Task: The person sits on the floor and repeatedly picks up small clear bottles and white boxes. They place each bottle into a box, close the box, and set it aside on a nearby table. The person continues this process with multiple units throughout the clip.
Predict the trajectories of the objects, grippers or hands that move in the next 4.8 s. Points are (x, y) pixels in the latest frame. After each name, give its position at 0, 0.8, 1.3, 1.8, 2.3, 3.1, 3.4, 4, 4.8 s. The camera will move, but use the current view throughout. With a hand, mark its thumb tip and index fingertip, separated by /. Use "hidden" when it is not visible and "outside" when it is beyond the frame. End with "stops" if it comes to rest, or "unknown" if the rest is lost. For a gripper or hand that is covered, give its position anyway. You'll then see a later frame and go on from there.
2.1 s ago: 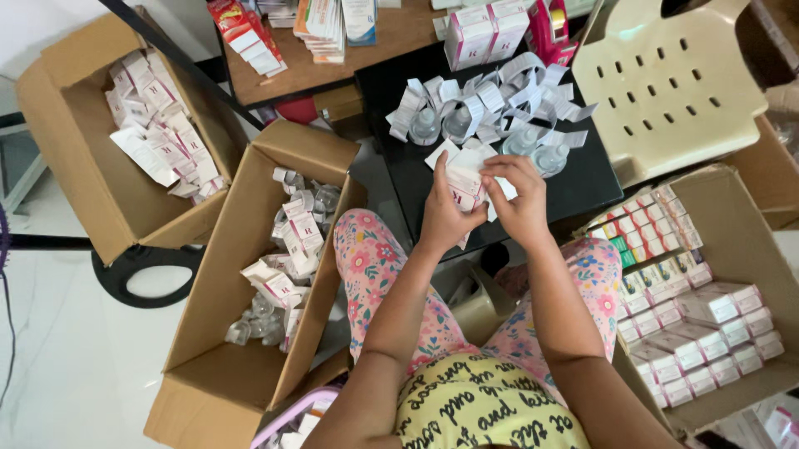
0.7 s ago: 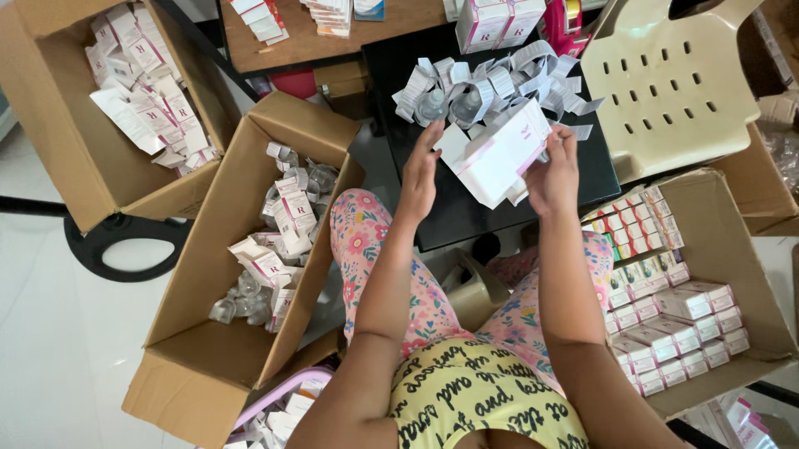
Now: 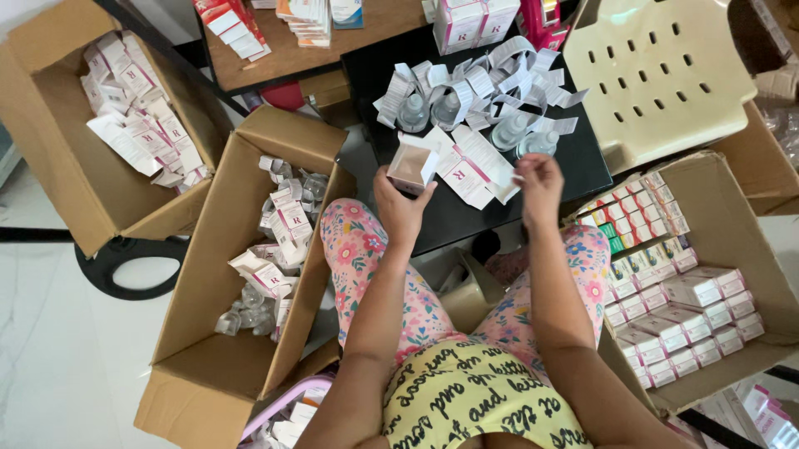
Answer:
white and pink product box: (411, 167) (425, 175) (425, 175) (425, 175) (425, 175) (428, 172) (412, 181) (424, 174) (433, 180)
small clear bottle: (537, 145) (537, 145) (560, 159) (574, 162) (581, 151) (563, 149) (432, 188) (423, 172) (430, 177)
folded paper leaflet strip: (559, 126) (580, 131) (600, 150) (604, 161) (596, 163) (553, 150) (413, 194) (401, 178) hidden
left hand: (436, 183)/(389, 163) (535, 189)/(529, 156) (561, 162)/(566, 140) (584, 165)/(579, 130) (591, 154)/(575, 134) (458, 198)/(440, 176) (425, 192)/(408, 165) (440, 190)/(400, 153) (446, 199)/(413, 153)
right hand: (524, 160)/(527, 158) (589, 152)/(596, 139) (608, 170)/(626, 151) (593, 175)/(592, 164) (571, 179)/(599, 150) (547, 169)/(588, 137) (429, 213)/(440, 167) (446, 184)/(419, 153) (446, 192)/(420, 162)

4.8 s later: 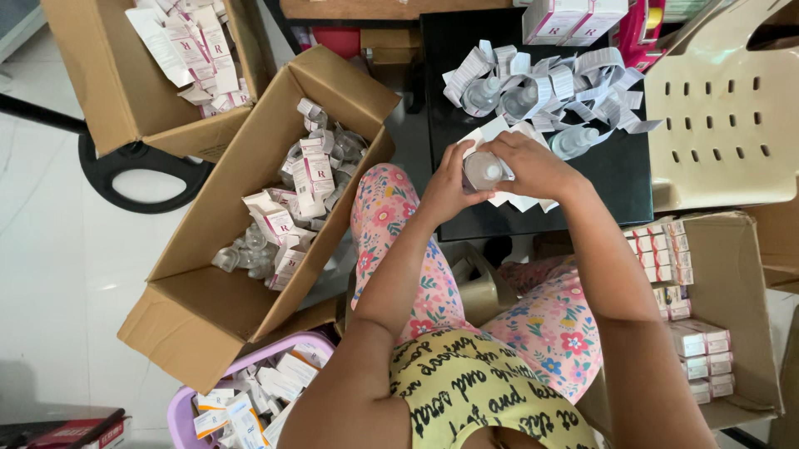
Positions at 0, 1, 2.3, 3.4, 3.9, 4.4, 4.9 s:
white and pink product box: (479, 173) (497, 174) (518, 192) outside (493, 25) (509, 16) (530, 11)
left hand: (491, 196)/(473, 141) (498, 214)/(483, 144) (509, 211)/(503, 164) (495, 17)/outside (481, 47)/outside (497, 36)/outside (514, 117)/(510, 81)
right hand: (495, 189)/(478, 151) (522, 164)/(532, 136) (512, 212)/(531, 185) (611, 177)/(641, 157) (603, 174)/(624, 154) (598, 173)/(613, 155) (555, 181)/(561, 172)

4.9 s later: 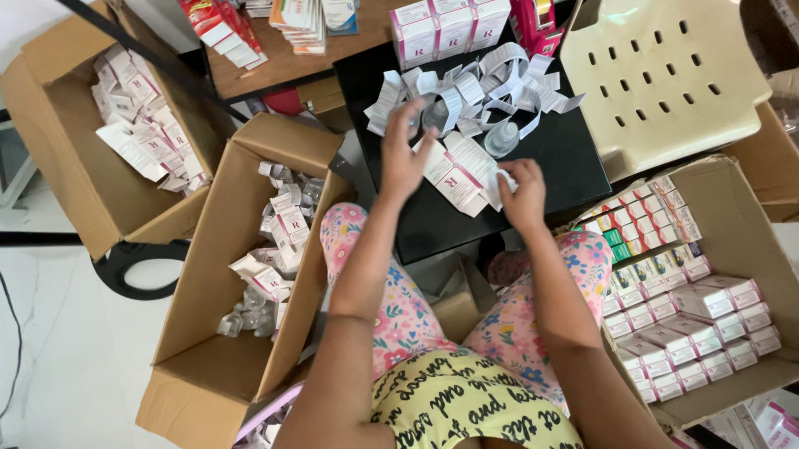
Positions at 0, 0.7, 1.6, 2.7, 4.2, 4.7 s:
white and pink product box: (464, 173) (445, 174) (457, 194) (446, 206) (573, 150) (573, 150)
small clear bottle: (501, 138) (501, 138) (501, 138) (501, 138) (451, 184) (444, 195)
left hand: (433, 134)/(418, 105) (466, 186)/(422, 160) (462, 207)/(448, 165) (426, 174)/(443, 175) (458, 207)/(434, 165) (462, 205)/(449, 177)
right hand: (498, 178)/(501, 167) (464, 216)/(477, 198) (506, 149)/(502, 130) (465, 221)/(462, 181) (467, 180)/(466, 169) (458, 130)/(474, 119)

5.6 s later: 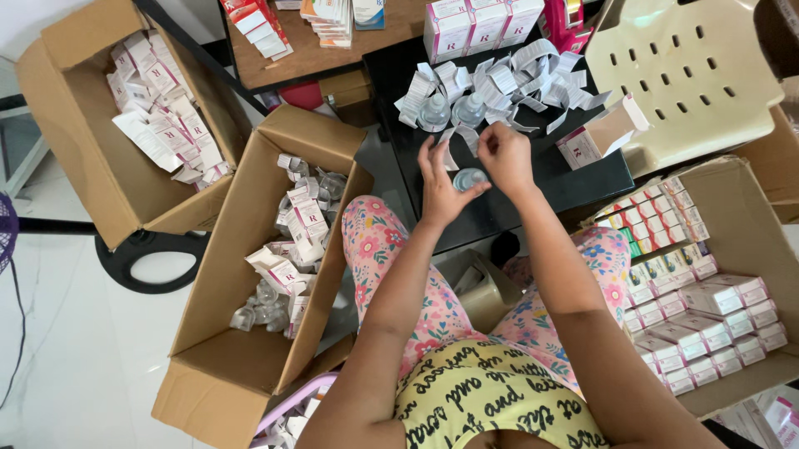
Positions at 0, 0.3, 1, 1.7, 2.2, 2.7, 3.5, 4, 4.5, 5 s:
white and pink product box: (601, 135) (601, 135) (601, 135) (601, 135) (605, 138) (509, 183) (496, 194) (496, 189) (474, 177) (481, 163)
small clear bottle: (469, 182) (467, 181) (468, 181) (528, 172) (612, 182) (548, 173) (496, 196) (496, 196) (470, 175) hidden
folded paper leaflet strip: (459, 138) (465, 158) (477, 189) (510, 174) (581, 178) (526, 166) hidden hidden hidden hidden
left hand: (488, 187)/(442, 142) (476, 193)/(436, 152) (472, 197)/(456, 166) (473, 170)/(462, 156) (576, 171)/(584, 125) (488, 211)/(502, 166) (475, 212)/(493, 166) (479, 212)/(487, 164) (472, 194)/(458, 146) (477, 178)/(465, 154)
right hand: (483, 142)/(487, 140) (490, 161)/(491, 154) (478, 203)/(484, 168) (512, 184)/(544, 170) (584, 194)/(622, 172) (528, 195)/(562, 157) (510, 208)/(496, 176) (507, 192)/(485, 175) (475, 166)/(460, 156) (511, 151)/(519, 134)

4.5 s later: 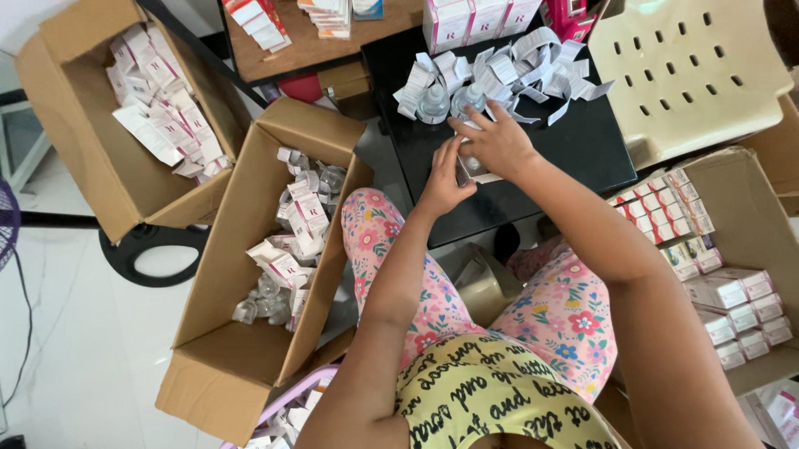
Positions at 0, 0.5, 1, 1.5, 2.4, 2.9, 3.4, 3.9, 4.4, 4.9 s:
white and pink product box: (476, 165) (483, 150) (474, 155) (473, 154) (471, 155) (384, 13) (406, 28) (411, 28) (380, 48) hidden
small clear bottle: (468, 101) (468, 101) (468, 101) (468, 101) (468, 101) (468, 101) (468, 101) (468, 101) (468, 101) (477, 127)
folded paper leaflet strip: hidden hidden hidden hidden hidden hidden hidden hidden (534, 47) (555, 68)
left hand: (474, 184)/(460, 135) (479, 167)/(467, 142) (484, 180)/(463, 139) (483, 176)/(458, 143) (477, 179)/(449, 140) (406, 40)/outside (407, 47)/(389, 21) (414, 44)/(391, 8) (448, 135)/(421, 110) (482, 103)/(489, 87)
right hand: (477, 155)/(462, 145) (513, 139)/(522, 121) (478, 164)/(479, 153) (475, 166)/(479, 157) (469, 187)/(479, 157) (481, 200)/(491, 166) (480, 203)/(489, 169) (482, 201)/(491, 167) (501, 94)/(506, 83) (562, 94)/(566, 95)

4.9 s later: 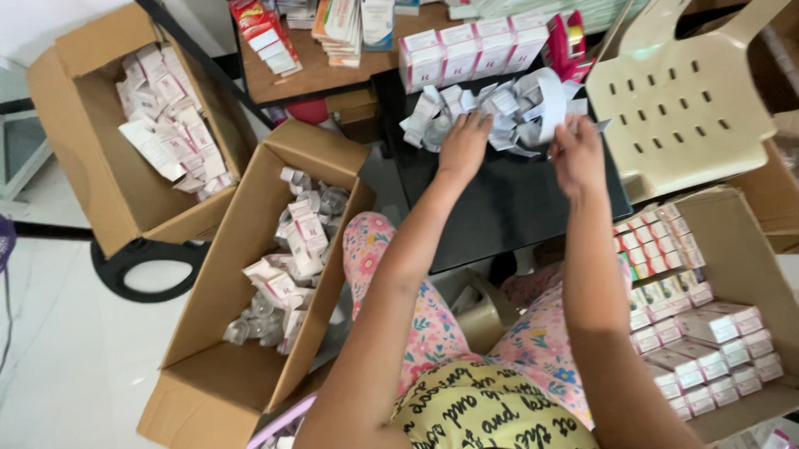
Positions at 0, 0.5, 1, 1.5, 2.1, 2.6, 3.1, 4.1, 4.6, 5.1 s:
white and pink product box: (307, 228) (307, 228) (307, 228) (307, 228) (307, 228) (307, 228) (307, 228) (307, 228) (307, 228) (276, 233)
small clear bottle: (475, 155) (483, 178) (487, 199) (489, 197) (499, 185) (494, 188) (494, 186) (471, 178) (432, 175) (432, 175)
folded paper leaflet strip: (551, 102) (519, 180) (507, 179) (502, 201) (493, 193) (491, 197) (491, 196) (459, 187) (422, 185) (422, 185)
left hand: (481, 133)/(488, 118) (480, 180)/(489, 168) (493, 219)/(488, 175) (486, 214)/(480, 175) (507, 214)/(487, 180) (492, 209)/(479, 175) (492, 203)/(481, 175) (349, 184)/(335, 174) (310, 230)/(278, 233) (284, 248)/(282, 250)
right hand: (557, 127)/(561, 128) (527, 197)/(536, 183) (522, 186)/(518, 174) (507, 203)/(503, 184) (491, 203)/(519, 176) (494, 208)/(511, 175) (492, 205)/(507, 180) (463, 202)/(501, 168) (316, 208)/(311, 191) (304, 225)/(284, 205)

